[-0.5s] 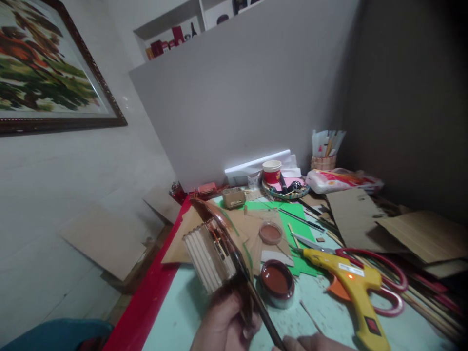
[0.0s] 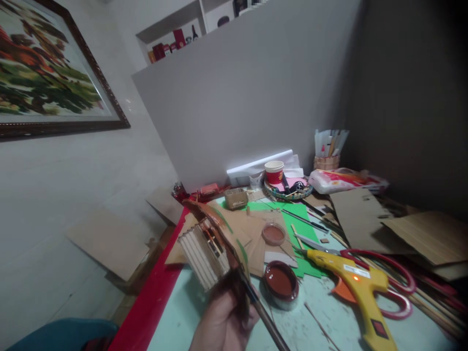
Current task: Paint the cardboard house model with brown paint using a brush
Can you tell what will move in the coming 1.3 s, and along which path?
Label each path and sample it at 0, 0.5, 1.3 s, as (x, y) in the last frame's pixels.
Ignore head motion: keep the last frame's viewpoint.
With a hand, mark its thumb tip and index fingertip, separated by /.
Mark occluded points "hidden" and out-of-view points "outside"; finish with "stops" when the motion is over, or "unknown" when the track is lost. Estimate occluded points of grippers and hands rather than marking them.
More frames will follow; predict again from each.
cardboard house model: (212, 252) (216, 248) (222, 246)
dark-handled paintbrush: hidden (398, 289) (390, 266)
left hand: (239, 278)/(243, 276) (252, 279)/(248, 283) (257, 284)/(254, 286)

